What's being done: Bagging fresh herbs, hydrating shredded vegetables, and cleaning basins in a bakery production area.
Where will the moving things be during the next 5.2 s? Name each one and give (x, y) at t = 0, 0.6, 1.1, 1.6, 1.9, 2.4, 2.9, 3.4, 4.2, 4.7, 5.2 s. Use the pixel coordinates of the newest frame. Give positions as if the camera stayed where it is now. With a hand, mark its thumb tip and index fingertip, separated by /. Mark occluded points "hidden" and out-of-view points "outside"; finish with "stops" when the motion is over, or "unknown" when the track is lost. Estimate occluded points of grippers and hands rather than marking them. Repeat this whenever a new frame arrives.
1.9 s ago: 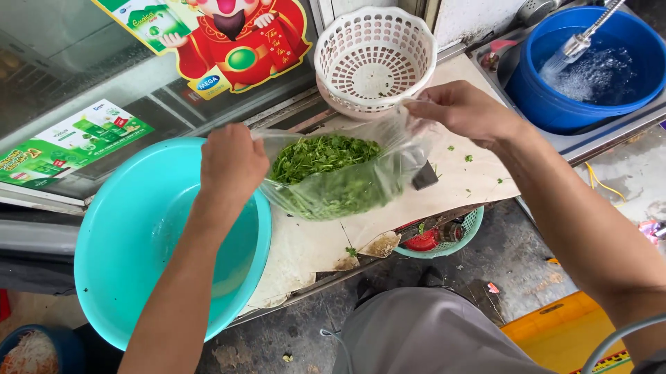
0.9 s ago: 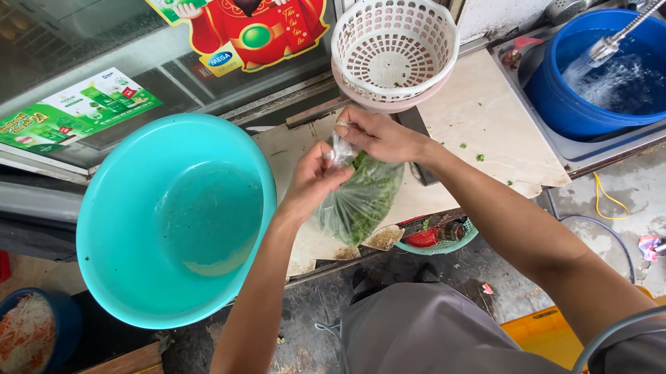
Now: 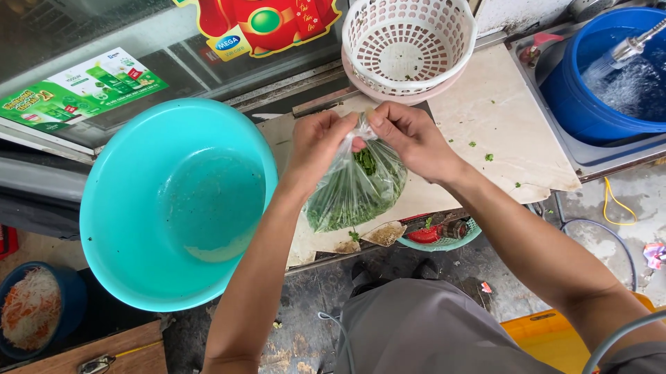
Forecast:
clear plastic bag of green herbs: (356, 182) (367, 179) (358, 185) (359, 186) (364, 181) (364, 185) (369, 182) (331, 146) (341, 146) stops
flexible chrome faucet with spray head: (629, 49) (629, 49) (629, 49) (629, 49) (629, 49) (629, 49) (629, 49) (629, 49) (629, 49) (629, 49) (644, 44)
left hand: (351, 123)/(347, 141) (372, 150)/(369, 137) (354, 148)/(364, 127) (344, 150)/(342, 137) (357, 161)/(356, 151) (350, 152)/(355, 154) (350, 179)/(347, 177) (324, 144)/(318, 135) (640, 85)/(624, 89) (659, 82)/(644, 86) outside/(665, 31)
right hand: (373, 125)/(375, 131) (383, 117)/(377, 124) (361, 146)/(355, 153) (359, 154)/(356, 162) (362, 167)/(356, 161) (360, 157)/(363, 148) (379, 162)/(374, 157) (377, 127)/(371, 118) outside outside outside

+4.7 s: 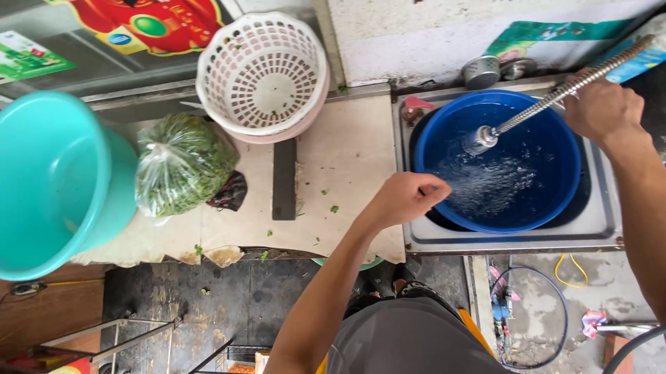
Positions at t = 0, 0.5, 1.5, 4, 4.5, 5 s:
blue plastic bucket: (497, 161) (497, 161) (493, 164) outside outside outside
flexible chrome faucet with spray head: (484, 138) (481, 140) (461, 93) hidden hidden hidden
left hand: (444, 191)/(443, 189) (492, 157)/(483, 137) (437, 145)/(416, 133) outside outside outside
right hand: (566, 97)/(574, 89) (541, 152)/(546, 134) (560, 149)/(554, 143) unknown

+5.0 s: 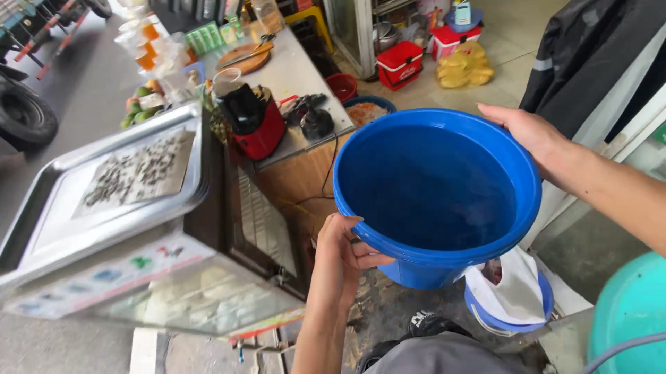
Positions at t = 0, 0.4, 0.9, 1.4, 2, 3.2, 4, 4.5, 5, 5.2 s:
blue plastic bucket: (437, 192) (424, 92) (412, 47) (395, 64) (390, 87) (389, 94) stops
left hand: (352, 215)/(366, 214) (373, 98)/(376, 104) (384, 54)/(382, 64) (377, 65)/(373, 74) (373, 93)/(371, 105) (375, 100)/(369, 113) (377, 102)/(370, 114) stops
right hand: (483, 108)/(469, 127) (453, 47)/(446, 61) (433, 20)/(429, 32) (412, 45)/(409, 54) (403, 71)/(402, 76) (402, 76)/(402, 82) (402, 75)/(403, 81) stops

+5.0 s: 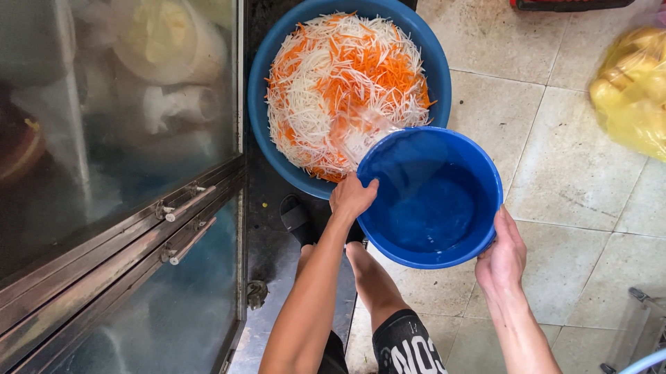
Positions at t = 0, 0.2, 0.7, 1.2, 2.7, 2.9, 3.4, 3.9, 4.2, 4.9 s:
blue plastic bucket: (430, 197) (433, 199) (430, 194) (426, 189) (402, 174) (396, 173) (407, 176) (427, 154) (423, 143) (425, 205)
left hand: (377, 182)/(354, 177) (380, 184)/(356, 174) (378, 183)/(356, 170) (373, 183)/(352, 181) (411, 212)/(385, 209) (407, 208)/(378, 207) (393, 185)/(361, 193) (357, 162)/(356, 167) (330, 160)/(338, 154) (360, 313)/(351, 304)
right hand: (503, 214)/(497, 202) (504, 217)/(500, 205) (499, 213)/(495, 203) (495, 202)/(489, 192) (435, 174)/(446, 156) (424, 171)/(439, 151) (399, 146)/(415, 129) (350, 124)/(382, 93) (314, 130)/(347, 84) (489, 250)/(498, 222)

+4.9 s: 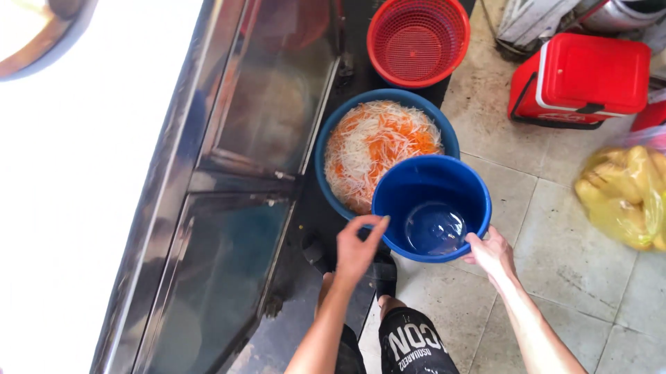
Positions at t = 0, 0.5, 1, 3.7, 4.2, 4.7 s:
blue plastic bucket: (431, 208) (391, 240) (161, 226) outside hidden hidden
left hand: (387, 228)/(381, 227) outside/(261, 357) outside outside outside outside
right hand: (469, 233)/(477, 221) (452, 270)/(452, 256) unknown

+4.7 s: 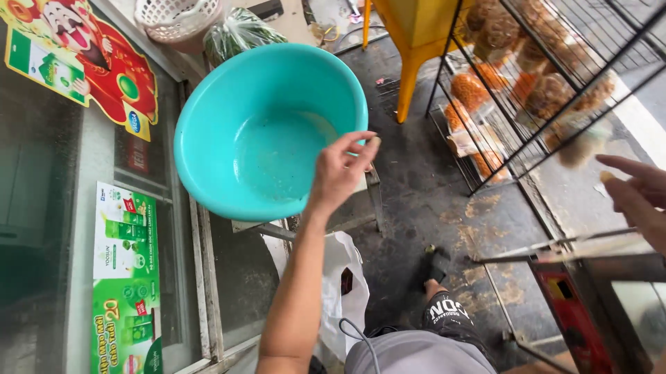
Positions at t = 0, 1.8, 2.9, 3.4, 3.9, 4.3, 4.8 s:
large turquoise plastic basin: (271, 133) outside outside outside outside stops
left hand: (372, 145)/(371, 137) outside outside outside outside outside outside
right hand: (615, 184)/(606, 163) outside outside outside outside outside outside

